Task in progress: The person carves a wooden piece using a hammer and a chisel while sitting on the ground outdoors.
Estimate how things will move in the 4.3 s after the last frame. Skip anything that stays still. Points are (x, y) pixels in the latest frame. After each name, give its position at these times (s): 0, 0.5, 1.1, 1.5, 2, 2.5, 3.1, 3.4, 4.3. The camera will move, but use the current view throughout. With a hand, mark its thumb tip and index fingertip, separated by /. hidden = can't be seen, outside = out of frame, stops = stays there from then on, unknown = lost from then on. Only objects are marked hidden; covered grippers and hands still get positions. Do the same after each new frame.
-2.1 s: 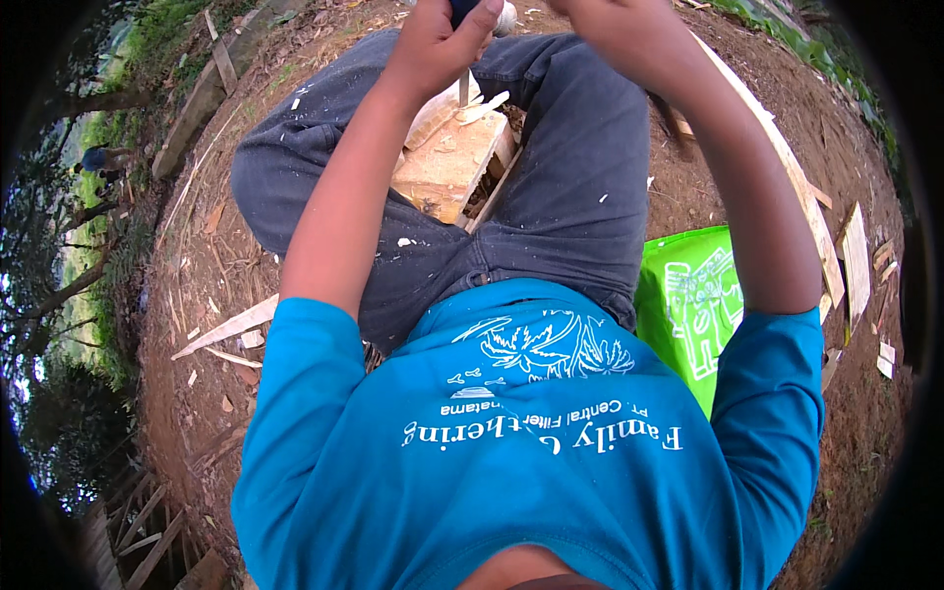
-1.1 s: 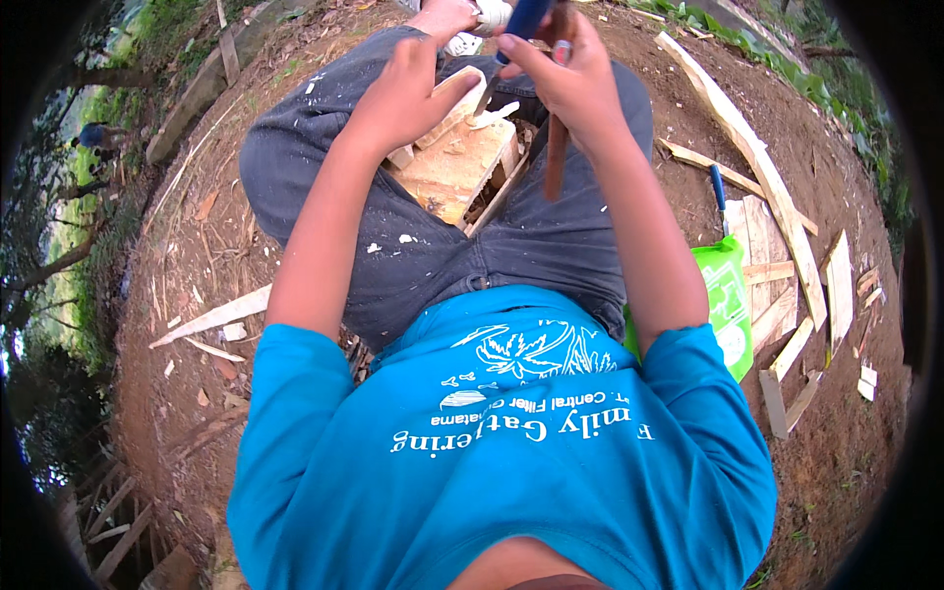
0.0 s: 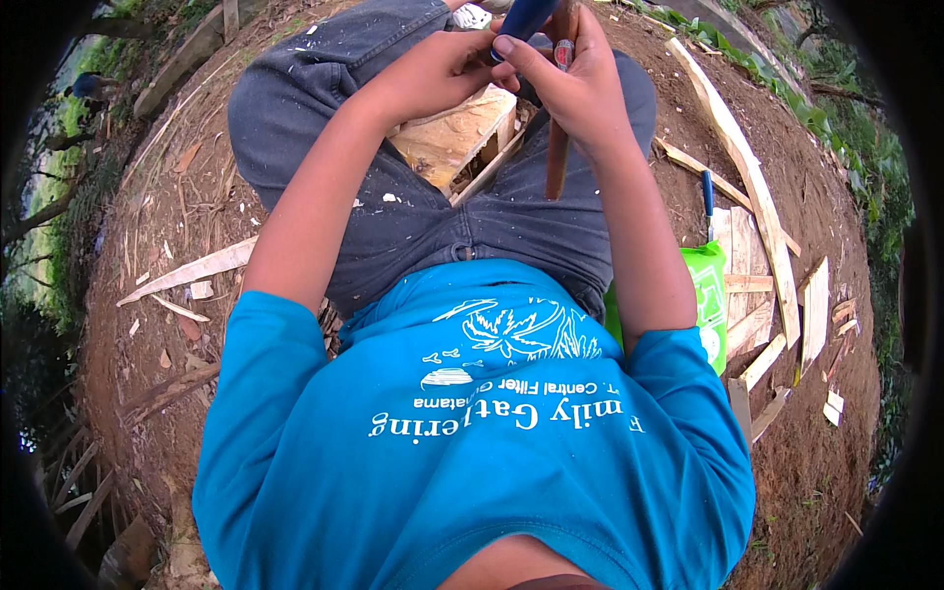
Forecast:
blue-handled chisel: (510, 32) (502, 37) (485, 34) (461, 13) (505, 3) (494, 7) (497, 10) (493, 14) (493, 7)
hammer with wooden handle: (562, 74) (554, 73) (688, 62) (653, 67) (669, 117) (659, 119) (659, 117) (649, 58) (646, 55)
left hand: (498, 68)/(520, 42) (489, 73)/(507, 61) (482, 67)/(489, 63) (483, 35)/(487, 5) (530, 5)/outside (521, 15)/outside (521, 22)/(518, 1) (519, 24)/(512, 6) (519, 15)/outside
right hand: (504, 38)/(520, 3) (497, 39)/(513, 7) outside outside (674, 56)/(640, 46) (662, 64)/(629, 54) (656, 62)/(624, 54) outside outside

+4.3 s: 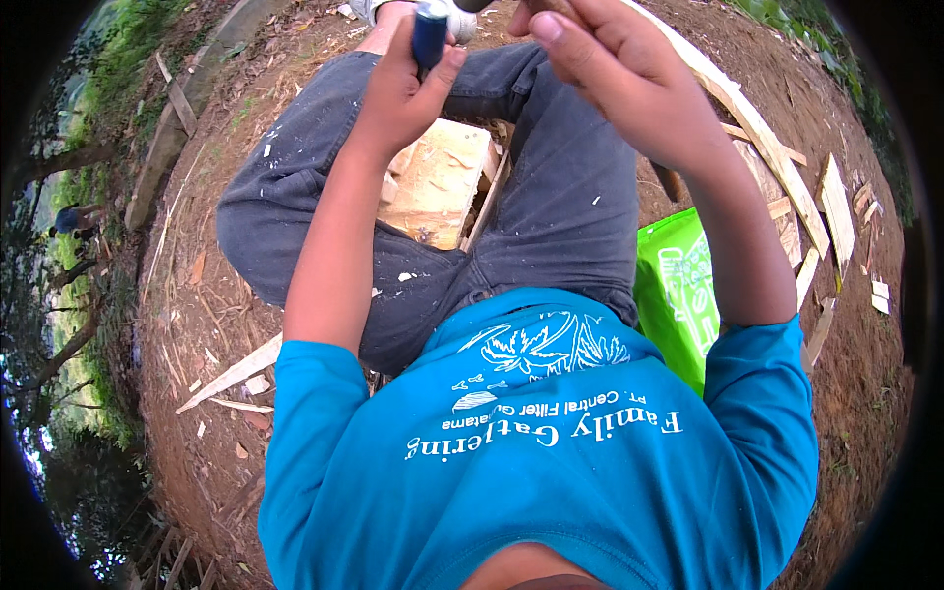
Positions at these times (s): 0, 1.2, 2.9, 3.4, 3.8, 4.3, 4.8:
blue-handled chisel: (428, 53) (414, 37) (401, 42) (408, 47) (407, 47) (359, 56) (390, 55)
hammer with wooden handle: (605, 81) (622, 62) (655, 73) (610, 58) (619, 69) (635, 81) (680, 100)
left hand: (457, 53)/(440, 35) (438, 27)/(420, 1) (422, 21)/outside (432, 29)/outside (430, 37)/(400, 4) (374, 28)/(368, 20) (421, 41)/(404, 10)
right hand: (534, 18)/(513, 27) outside outside outside outside outside/(526, 4) outside

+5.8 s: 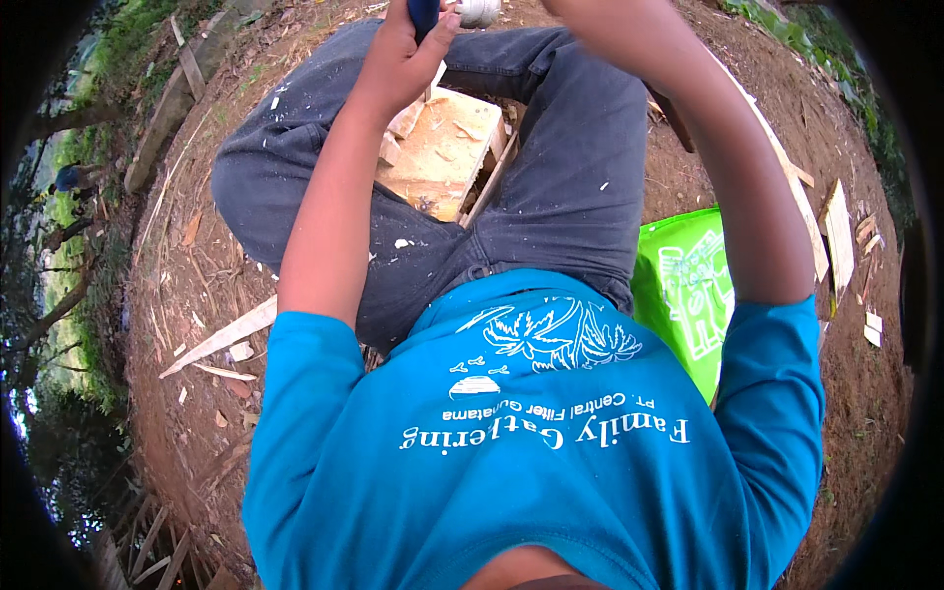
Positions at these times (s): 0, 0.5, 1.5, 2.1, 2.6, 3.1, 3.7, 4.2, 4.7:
blue-handled chisel: (423, 25) (391, 26) (416, 31) (411, 35) (438, 39) (397, 26) (440, 21) (452, 28) (378, 32)
hammer with wooden handle: (640, 74) (663, 95) (636, 68) (672, 96) (626, 90) (606, 58) (646, 21) (586, 33) (642, 69)
left hand: (446, 16)/outside (422, 10)/outside (440, 19)/outside (437, 19)/outside (459, 29)/outside (419, 19)/outside (465, 32)/outside (469, 39)/outside (400, 9)/outside
right hand: outside outside/(607, 21) outside outside outside outside outside outside (605, 3)/(588, 25)

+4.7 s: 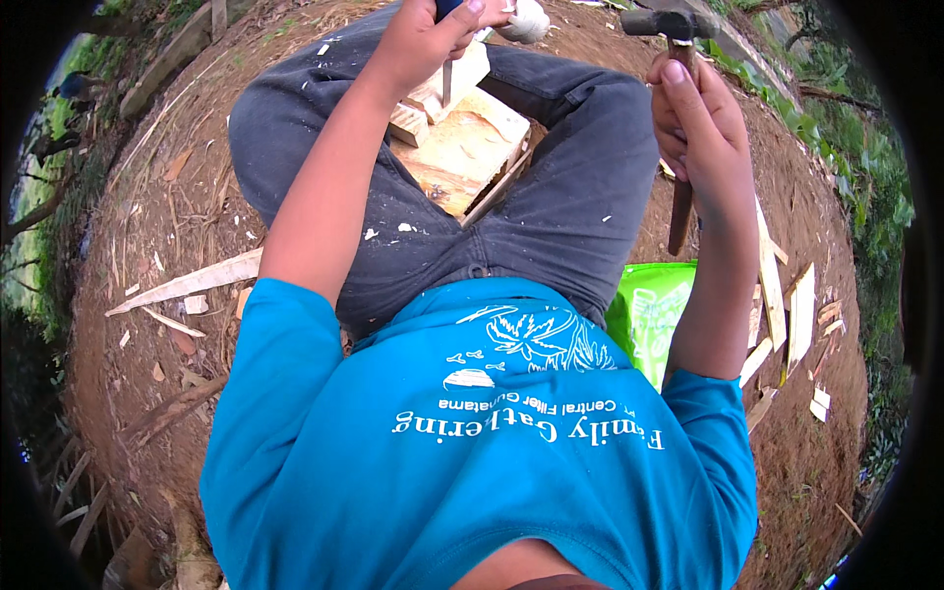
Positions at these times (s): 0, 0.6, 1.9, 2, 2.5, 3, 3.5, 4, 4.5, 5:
blue-handled chisel: (448, 18) (490, 34) (472, 36) (448, 33) (435, 31) (469, 41) (472, 42) (490, 47) (444, 38) (437, 35)
hammer with wooden handle: (683, 125) (662, 115) (664, 99) (675, 102) (663, 134) (664, 115) (669, 113) (662, 115) (673, 123) (674, 147)
left hand: (478, 4)/outside (511, 43)/outside (497, 32)/outside (481, 15)/outside (464, 7)/outside (486, 40)/outside (495, 43)/outside (513, 56)/outside (473, 36)/(473, 9) (466, 16)/(455, 9)
right hand: (672, 63)/(648, 75) outside outside outside/(625, 1) (631, 26)/(610, 38) outside outside/(600, 2) (637, 14)/(604, 16) (633, 16)/(612, 18) (657, 42)/(644, 66)

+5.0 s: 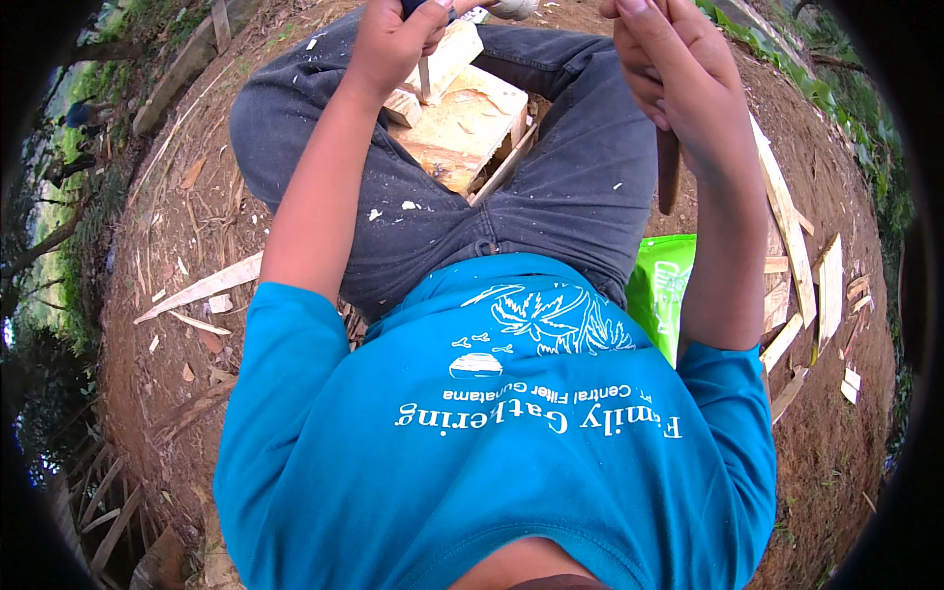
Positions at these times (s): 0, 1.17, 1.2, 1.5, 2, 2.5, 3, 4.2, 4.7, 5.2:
blue-handled chisel: (416, 18) (455, 26) (455, 25) (460, 21) (450, 19) (440, 18) (421, 14) (443, 15) (440, 13) outside
hammer with wooden handle: (662, 91) (669, 97) (671, 99) (656, 109) (651, 104) (621, 84) (654, 99) (631, 96) (655, 110) (649, 104)
left hand: outside (477, 31)/outside (477, 30)/outside (484, 29)/outside (470, 25)/outside (463, 16)/outside (456, 2)/outside (464, 9)/outside (468, 13)/outside outside
right hand: outside/(616, 11) outside outside (562, 1)/(560, 3) outside outside outside outside outside outside

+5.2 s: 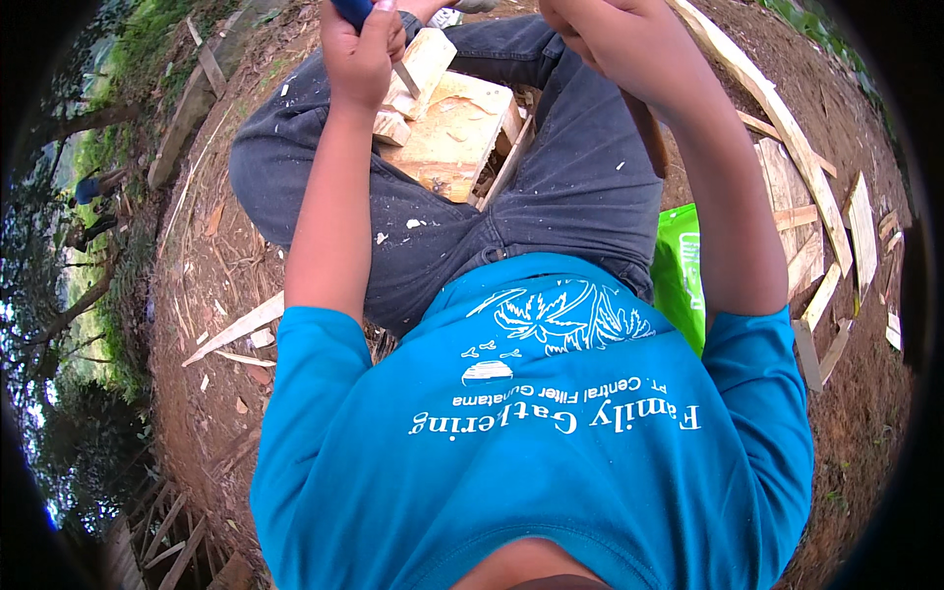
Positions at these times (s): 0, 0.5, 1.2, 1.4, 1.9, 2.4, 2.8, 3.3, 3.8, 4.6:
blue-handled chisel: (366, 24) (396, 22) (392, 29) (391, 29) (393, 29) (348, 28) (381, 23) (421, 16) (453, 10) (449, 3)
hammer with wooden handle: (619, 77) (625, 77) (631, 77) (600, 68) (636, 72) (597, 104) (586, 115) (596, 123) (684, 36) outside
left hand: (380, 4)/(366, 0) (423, 3)/outside (421, 9)/outside (408, 17)/(395, 3) (419, 15)/(404, 11) (362, 7)/(346, 7) (405, 9)/(390, 2) (446, 16)/(435, 3) (481, 20)/outside (480, 11)/outside
right hand: outside outside outside outside outside (581, 32)/(566, 49) (567, 48)/(544, 44) (570, 86)/(557, 65) (677, 35)/outside outside

